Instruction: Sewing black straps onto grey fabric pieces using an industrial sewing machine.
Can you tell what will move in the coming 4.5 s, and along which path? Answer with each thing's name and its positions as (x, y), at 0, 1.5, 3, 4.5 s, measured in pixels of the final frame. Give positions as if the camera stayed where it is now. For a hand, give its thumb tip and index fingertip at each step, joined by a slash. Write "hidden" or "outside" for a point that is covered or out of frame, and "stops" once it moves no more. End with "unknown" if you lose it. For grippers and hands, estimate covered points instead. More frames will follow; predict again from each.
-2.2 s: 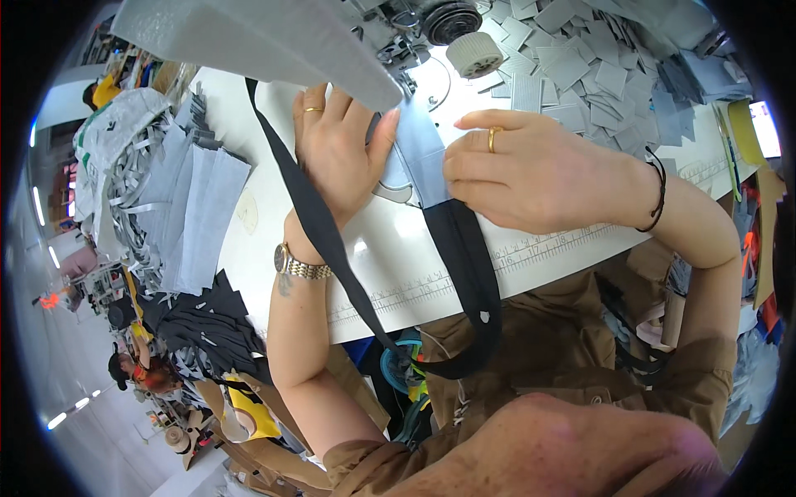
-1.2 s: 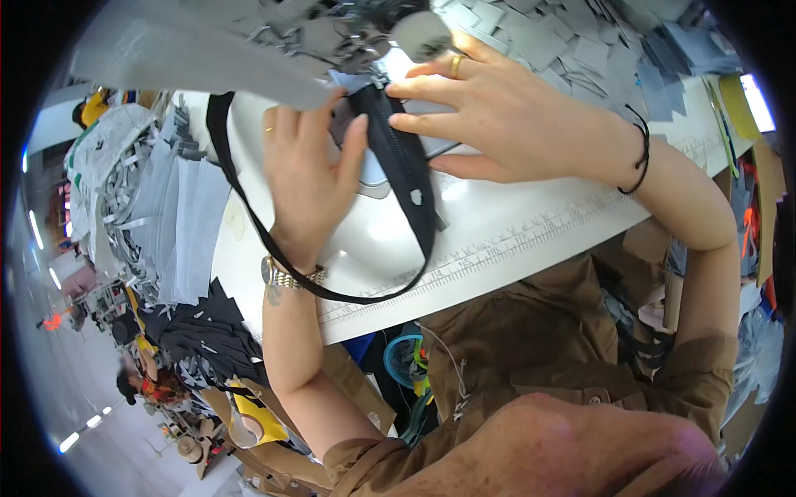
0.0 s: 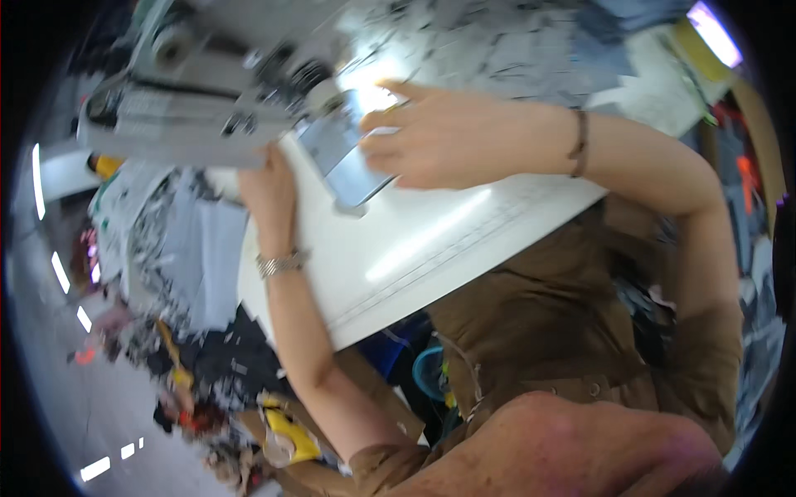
grey fabric strip: hidden outside (306, 199) (275, 233)
left hand: (268, 145)/(266, 139) (582, 82)/(589, 74) (269, 255)/(263, 245) (349, 167)/(359, 151)
right hand: (399, 174)/(389, 163) (628, 3)/outside (396, 180)/(373, 169) (418, 160)/(381, 150)

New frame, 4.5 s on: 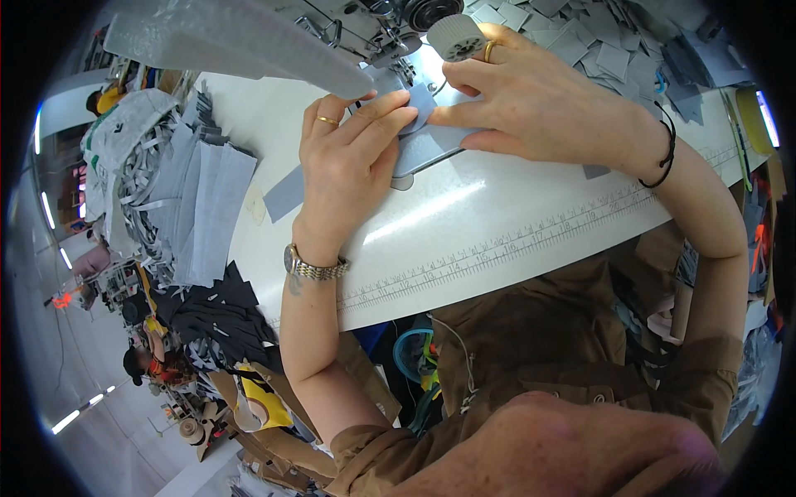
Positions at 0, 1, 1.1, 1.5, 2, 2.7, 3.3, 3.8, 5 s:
grey fabric strip: (291, 190) (317, 165) (335, 148) (348, 136) (344, 143) (287, 191) (291, 185) (289, 188) (336, 129)
long black strap: hidden hidden hidden hidden (320, 286) (277, 235) (280, 229) (278, 233) (241, 267)
left hand: (390, 129)/(408, 114) (415, 122)/(423, 104) (429, 168)/(436, 152) (281, 286)/(258, 283) (429, 300)/(438, 291) (385, 133)/(405, 105) (395, 135)/(421, 107) (396, 141)/(424, 108) (314, 132)/(308, 119)
right hand: (472, 140)/(435, 118) (481, 98)/(451, 83) (479, 95)/(449, 81) (483, 87)/(457, 72) (481, 103)/(451, 86) (470, 129)/(444, 114) (469, 126)/(450, 113) (467, 117)/(439, 102) (474, 103)/(440, 86)

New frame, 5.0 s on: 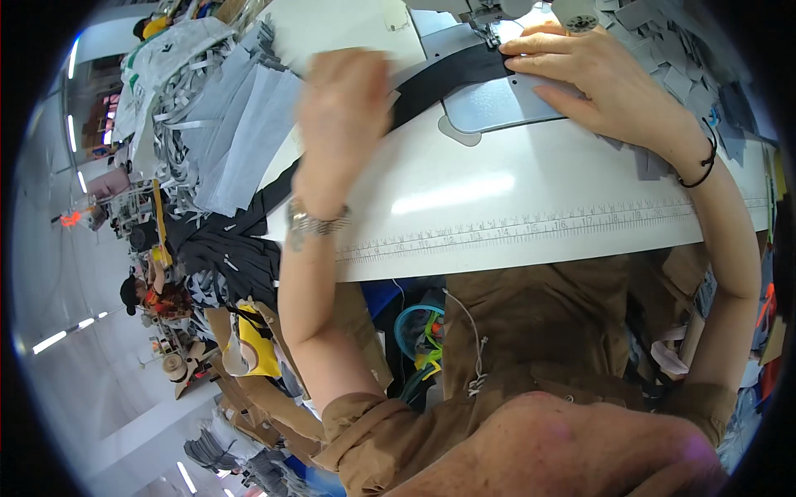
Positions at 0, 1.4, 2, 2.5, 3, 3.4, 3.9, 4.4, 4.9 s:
grey fabric strip: (408, 77) hidden hidden hidden hidden hidden hidden hidden (261, 197)
long black strap: (276, 193) (326, 154) (329, 151) (326, 153) (321, 149) (327, 140) (297, 153) (346, 171) (317, 288)
light grey fabric strip: hidden (320, 133) (318, 129) (326, 124) (324, 120) (326, 107) (358, 77) (398, 44) (398, 44)
left hand: (384, 76)/(380, 62) (471, 79)/(490, 64) (470, 87)/(488, 62) (468, 86)/(490, 65) (462, 86)/(486, 67) (454, 73)/(481, 52) (458, 71)/(464, 51) (302, 183)/(299, 179) (175, 178)/(156, 166)
right hand: (548, 87)/(518, 63) (538, 96)/(518, 71) (537, 93)/(514, 68) (538, 93)/(517, 71) (535, 92)/(516, 67) (536, 86)/(509, 52) (554, 78)/(522, 42) (525, 149)/(497, 133) (400, 316)/(380, 306)

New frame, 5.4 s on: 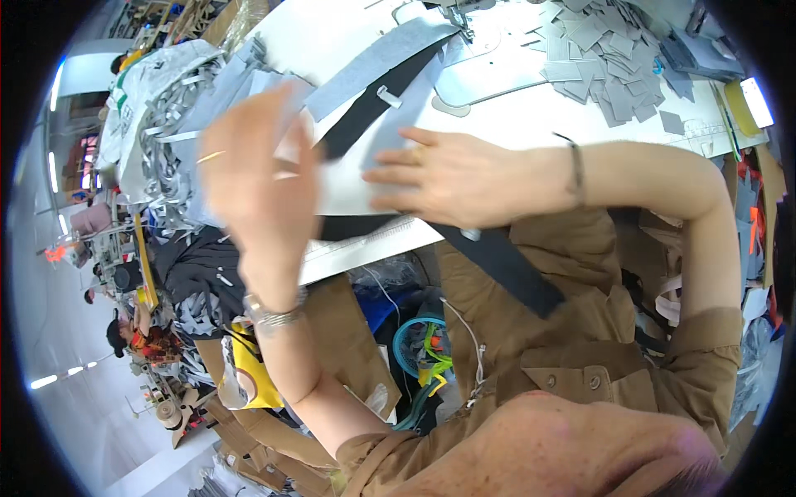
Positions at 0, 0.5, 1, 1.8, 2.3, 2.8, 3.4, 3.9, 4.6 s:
grey fabric strip: (404, 114) (479, 61) (518, 45) (528, 46) (519, 38) hidden hidden hidden hidden
long black strap: (354, 226) (406, 205) (376, 142) (335, 131) (340, 124) stops
left hand: (302, 126)/(306, 90) (413, 97)/(405, 89) (309, 156)/(300, 146) (442, 63)/(444, 55) (450, 88)/(468, 60) (441, 82)/(467, 58) (446, 89)/(473, 64) stops
right hand: (419, 207)/(378, 194) (492, 123)/(452, 111) (485, 118)/(472, 115) (495, 123)/(470, 81) (513, 106)/(489, 71) (513, 103)/(487, 69) (515, 93)/(513, 69) (520, 101)/(507, 72) (520, 90)/(493, 58)

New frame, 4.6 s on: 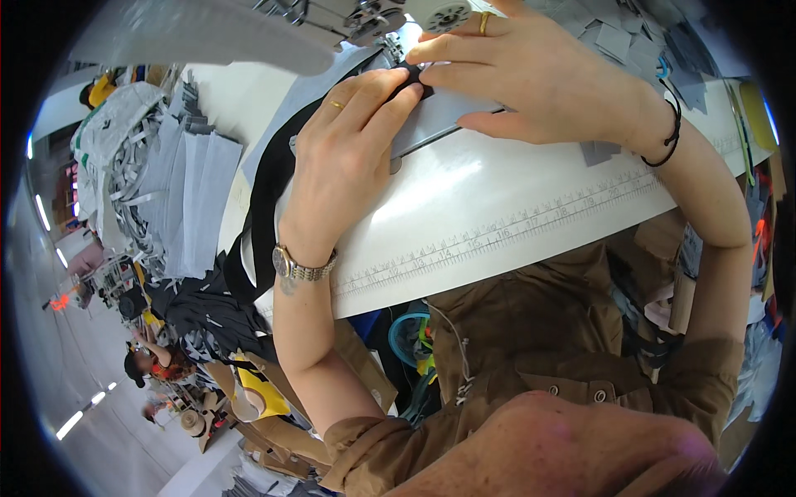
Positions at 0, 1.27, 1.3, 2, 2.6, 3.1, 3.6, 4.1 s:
long black strap: (264, 199) (275, 195) (276, 193) (263, 186) (264, 194) (265, 186) (267, 179) (249, 220)
thin grey ribbon loop: hidden (169, 191) (168, 192) (460, 215) (432, 107) (428, 98) (431, 97) (393, 78)
left hand: (381, 118)/(413, 89) (151, 196)/(151, 204) (149, 199)/(149, 205) (426, 162)/(432, 149) (399, 129)/(391, 124) (404, 112)/(404, 105) (409, 111)/(405, 109) (369, 103)/(375, 83)
right hand: (473, 110)/(431, 77) (515, 108)/(464, 76) (514, 107)/(463, 76) (455, 91)/(437, 74) (455, 89)/(460, 83) (456, 96)/(452, 86) (457, 93)/(450, 84) (451, 98)/(437, 84)

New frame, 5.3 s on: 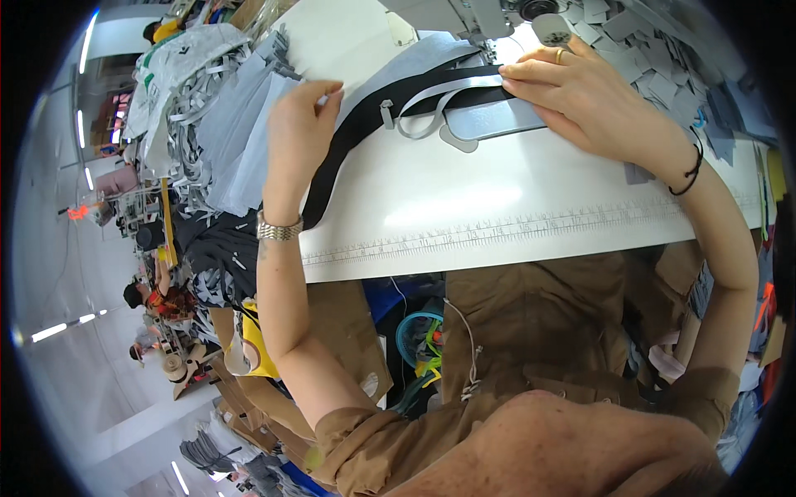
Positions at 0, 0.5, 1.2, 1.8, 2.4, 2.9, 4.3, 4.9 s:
grey fabric strip: hidden hidden hidden hidden hidden hidden (444, 189) (485, 137)
long black strap: (338, 147) (353, 134) (343, 137) (342, 137) (337, 122) (338, 121) (303, 193) (326, 155)
light grey fabric strip: (398, 66) (388, 62) (487, 77) (494, 79) (495, 75) (492, 71) hidden (549, 150)
thin grey ribbon loop: (429, 102) (433, 99) hidden hidden hidden hidden (463, 228) (481, 198)
left hand: (343, 100)/(338, 91) (335, 99)/(340, 89) (467, 98)/(490, 81) (478, 94)/(495, 82) (474, 86)/(484, 77) (460, 88)/(480, 71) (420, 122)/(430, 99) (473, 94)/(473, 79)
right hand: (541, 101)/(512, 81) (528, 103)/(507, 84) (539, 111)/(527, 94) (538, 115)/(534, 101) (532, 128)/(519, 85) (538, 113)/(523, 88) (489, 118)/(488, 162) (542, 119)/(513, 99)

